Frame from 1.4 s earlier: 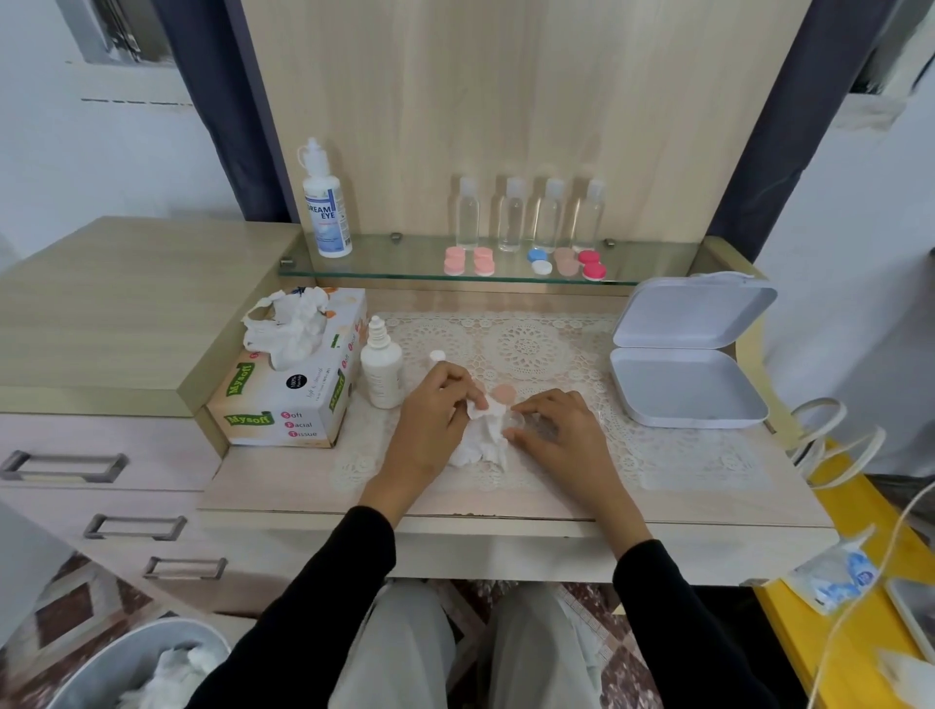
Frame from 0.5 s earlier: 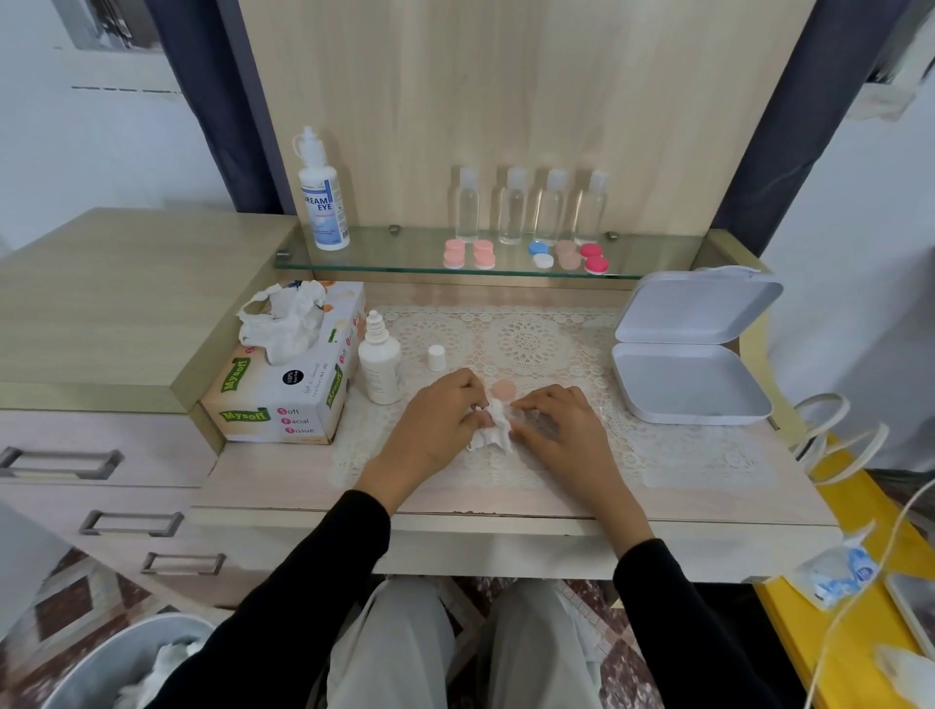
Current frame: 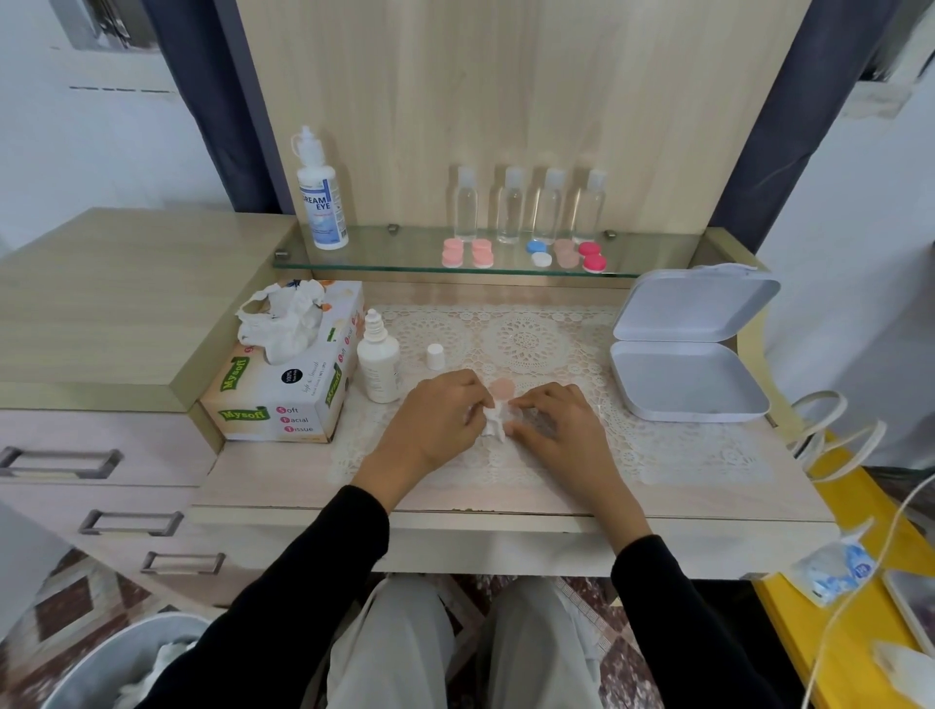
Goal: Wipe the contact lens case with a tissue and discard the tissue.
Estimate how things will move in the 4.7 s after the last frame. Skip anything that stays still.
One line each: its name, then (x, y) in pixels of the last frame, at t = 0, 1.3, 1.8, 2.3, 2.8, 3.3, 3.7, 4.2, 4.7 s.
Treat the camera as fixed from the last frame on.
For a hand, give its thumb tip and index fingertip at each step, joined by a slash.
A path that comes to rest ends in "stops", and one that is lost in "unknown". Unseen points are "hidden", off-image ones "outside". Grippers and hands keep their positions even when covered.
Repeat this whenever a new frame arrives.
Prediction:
crumpled white tissue: (494, 421) (462, 396) (470, 408) (464, 417) (446, 424) (499, 399) (525, 413) (518, 431) (515, 428)
clear contact lens case base: (517, 414) (498, 413) (501, 414) (497, 413) (496, 413) (486, 411) (478, 408) (489, 413) (484, 414)
left hand: (479, 406)/(488, 406) (470, 385)/(469, 374) (475, 406)/(488, 389) (485, 417)/(473, 399) (473, 417)/(466, 411) (493, 401)/(492, 383) (463, 419)/(485, 385) (493, 422)/(492, 396) (492, 420)/(488, 396)
right hand: (507, 422)/(512, 402) (503, 422)/(510, 405) (502, 425)/(510, 405) (502, 424)/(510, 405) (501, 424)/(509, 405) (507, 413)/(508, 392) (535, 403)/(545, 412) (520, 409)/(533, 404) (517, 408)/(510, 403)

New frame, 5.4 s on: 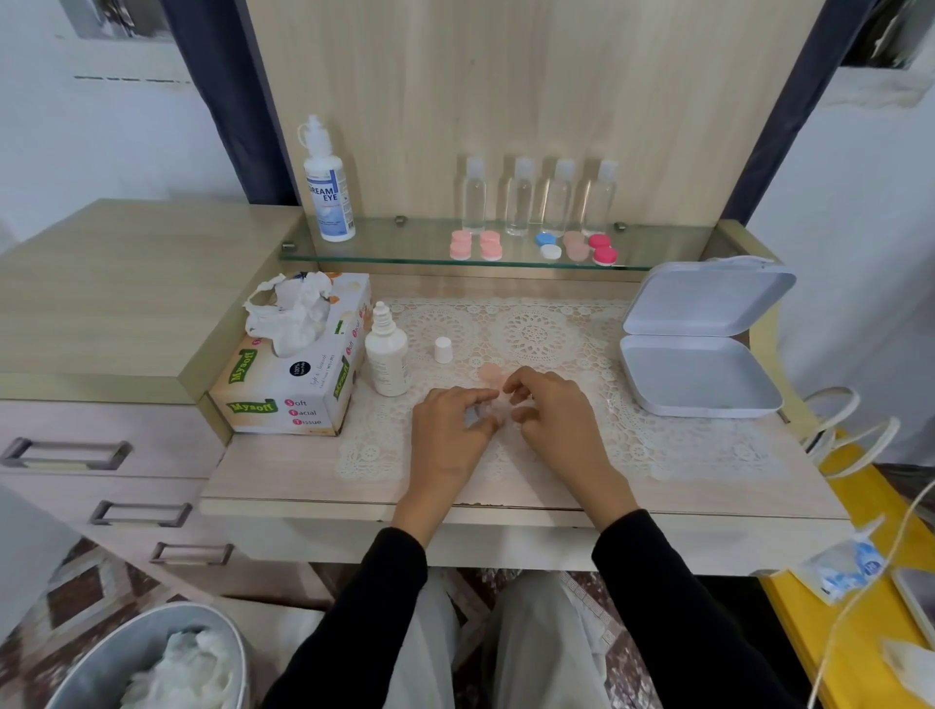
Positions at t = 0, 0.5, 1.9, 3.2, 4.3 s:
right hand: (527, 411)/(508, 392) (519, 410)/(526, 402) (521, 399)/(518, 397) (520, 411)/(528, 403) (522, 405)/(509, 407)

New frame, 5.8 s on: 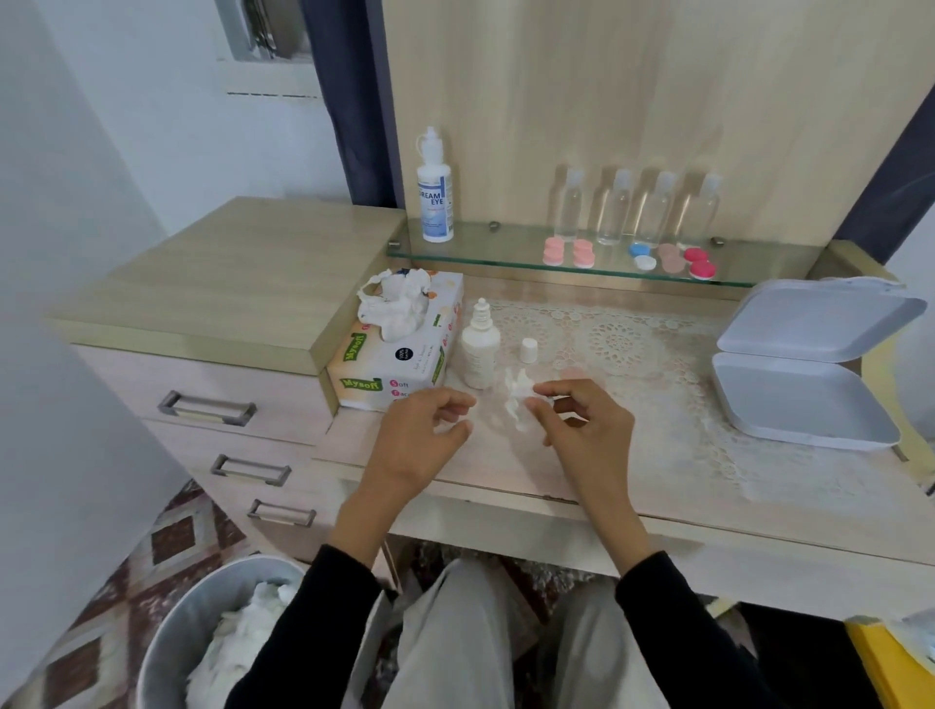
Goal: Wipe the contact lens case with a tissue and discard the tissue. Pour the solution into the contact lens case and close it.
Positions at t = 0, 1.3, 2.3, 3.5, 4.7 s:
crumpled white tissue: (520, 395) (211, 619) hidden hidden hidden
clear contact lens case base: (465, 415) (161, 622) (463, 427) (579, 409) (587, 413)
small white solution bottle: (481, 349) (481, 349) (481, 349) (481, 349) (520, 385)
left hand: (469, 422)/(474, 401) (149, 632)/(167, 606) (466, 426)/(479, 409) (571, 404)/(565, 382) (503, 401)/(521, 354)
right hand: (530, 399)/(536, 390) (229, 610)/(214, 610) (488, 428)/(483, 415) (590, 416)/(598, 397) (595, 414)/(602, 399)

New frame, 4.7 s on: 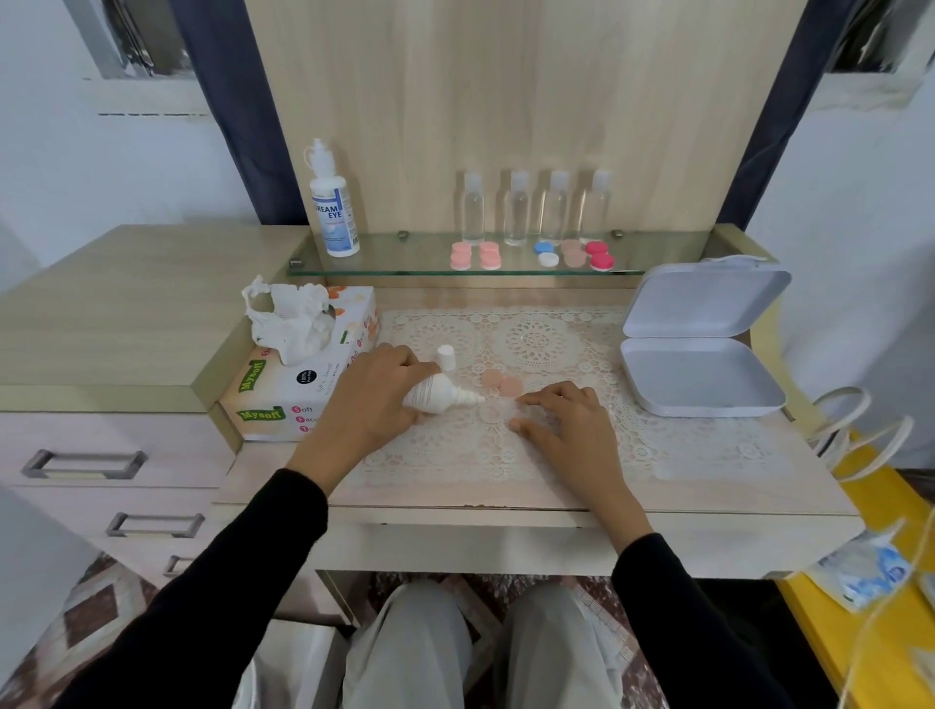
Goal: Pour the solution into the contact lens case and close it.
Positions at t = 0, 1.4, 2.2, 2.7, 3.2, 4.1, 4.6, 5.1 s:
small white solution bottle: (437, 395) (445, 394) (459, 385) (474, 389) (475, 390) (424, 362) (393, 368) (394, 372)
left hand: (422, 413)/(436, 362) (415, 409)/(441, 371) (435, 406)/(454, 357) (435, 399)/(472, 364) (434, 401)/(472, 369) (446, 386)/(416, 350) (420, 385)/(387, 357) (459, 393)/(482, 371)

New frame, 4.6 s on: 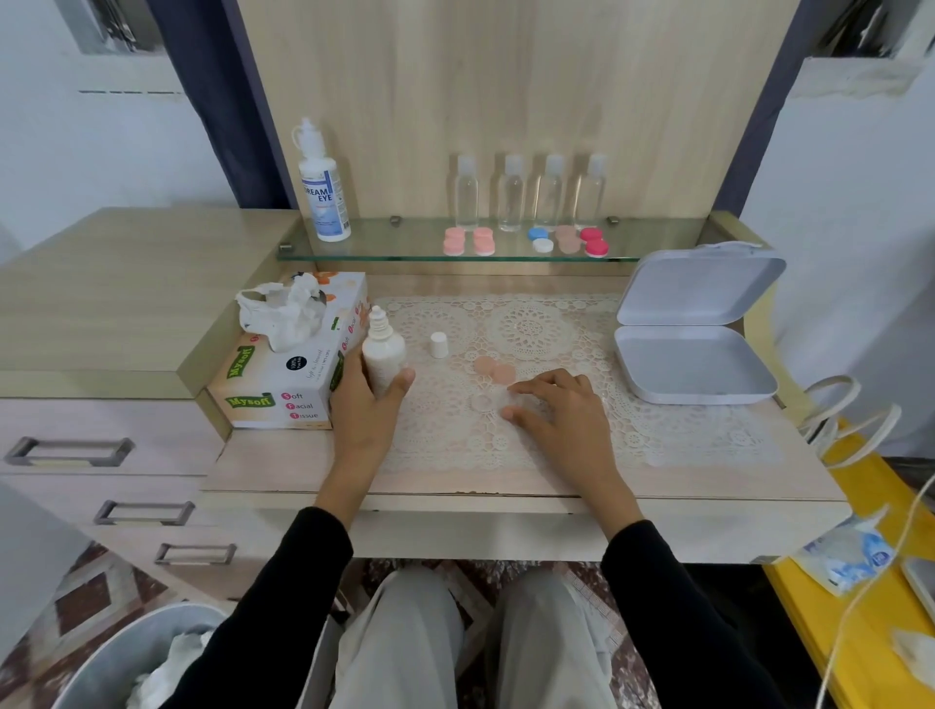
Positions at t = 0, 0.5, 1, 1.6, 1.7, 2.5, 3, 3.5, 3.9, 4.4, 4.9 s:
peach lens case cap: (484, 365) (484, 365) (481, 371) (480, 397) stops
left hand: (412, 372)/(379, 344) (451, 379)/(474, 358) (462, 371)/(483, 362) (484, 399)/(490, 387) (486, 400)/(491, 388) (484, 403)/(494, 388) (490, 407)/(489, 387) (493, 413)/(491, 377) (478, 410)/(493, 389) (484, 409)/(488, 390) (491, 408)/(483, 391)

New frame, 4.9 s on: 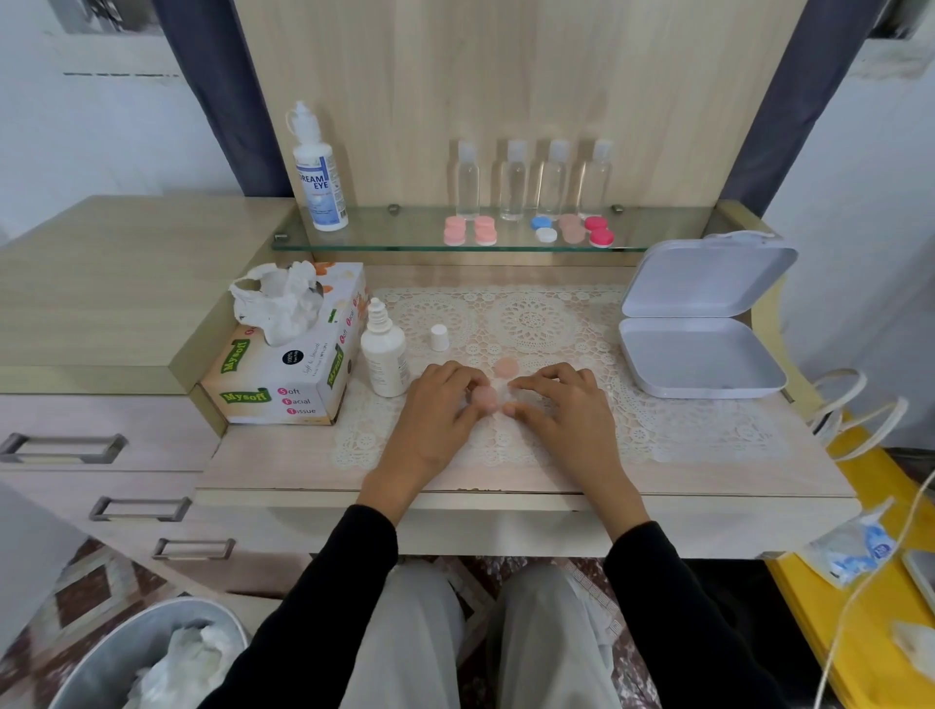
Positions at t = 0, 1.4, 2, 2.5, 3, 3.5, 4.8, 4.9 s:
peach lens case cap: (505, 367) (513, 371) (510, 391) stops
right hand: (505, 400)/(511, 379) (529, 378)/(503, 359) (522, 399)/(494, 381) (496, 401)/(499, 372) (507, 399)/(507, 380) (512, 398)/(503, 380) (507, 400)/(504, 382) (502, 402)/(502, 382)

